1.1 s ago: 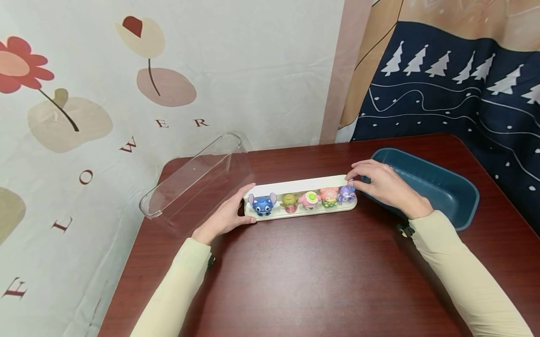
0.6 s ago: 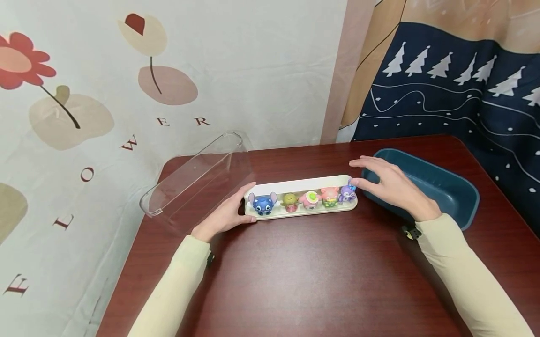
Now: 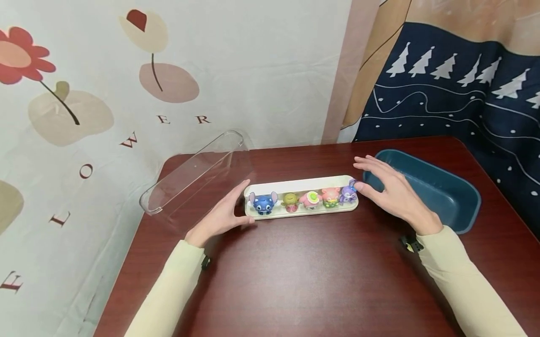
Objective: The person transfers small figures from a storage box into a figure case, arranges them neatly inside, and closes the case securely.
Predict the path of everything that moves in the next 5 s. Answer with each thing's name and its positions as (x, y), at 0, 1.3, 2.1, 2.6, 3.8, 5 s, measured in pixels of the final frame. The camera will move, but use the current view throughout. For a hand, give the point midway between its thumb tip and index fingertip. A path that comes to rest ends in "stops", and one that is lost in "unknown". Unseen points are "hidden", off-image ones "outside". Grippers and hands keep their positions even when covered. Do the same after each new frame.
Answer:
clear plastic case cover: (199, 182) (199, 182) (198, 182) (188, 178) (246, 160) (308, 165)
left hand: (244, 201) (134, 199) (155, 205) (146, 208) (184, 189) (234, 172)
right hand: (347, 175) (339, 183) (340, 185) (332, 184) (327, 162) (360, 166)

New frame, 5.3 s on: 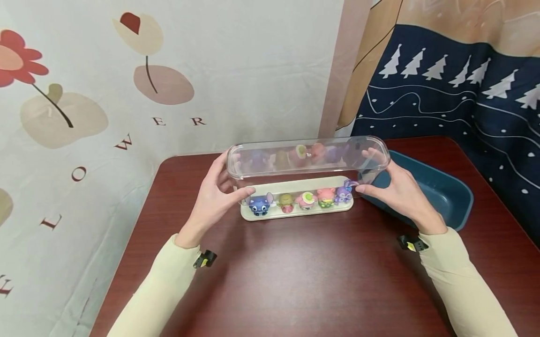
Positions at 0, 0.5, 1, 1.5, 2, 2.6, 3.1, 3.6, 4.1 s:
clear plastic case cover: (307, 167) (303, 171) (299, 173) (297, 174) (297, 177) (298, 182) (297, 184) (298, 184) hidden
left hand: (236, 168) (233, 171) (233, 173) (233, 175) (235, 177) (238, 183) (239, 187) (239, 188) unknown
right hand: (355, 168) (348, 172) (343, 174) (342, 173) (340, 177) (338, 177) (342, 177) (344, 177) unknown

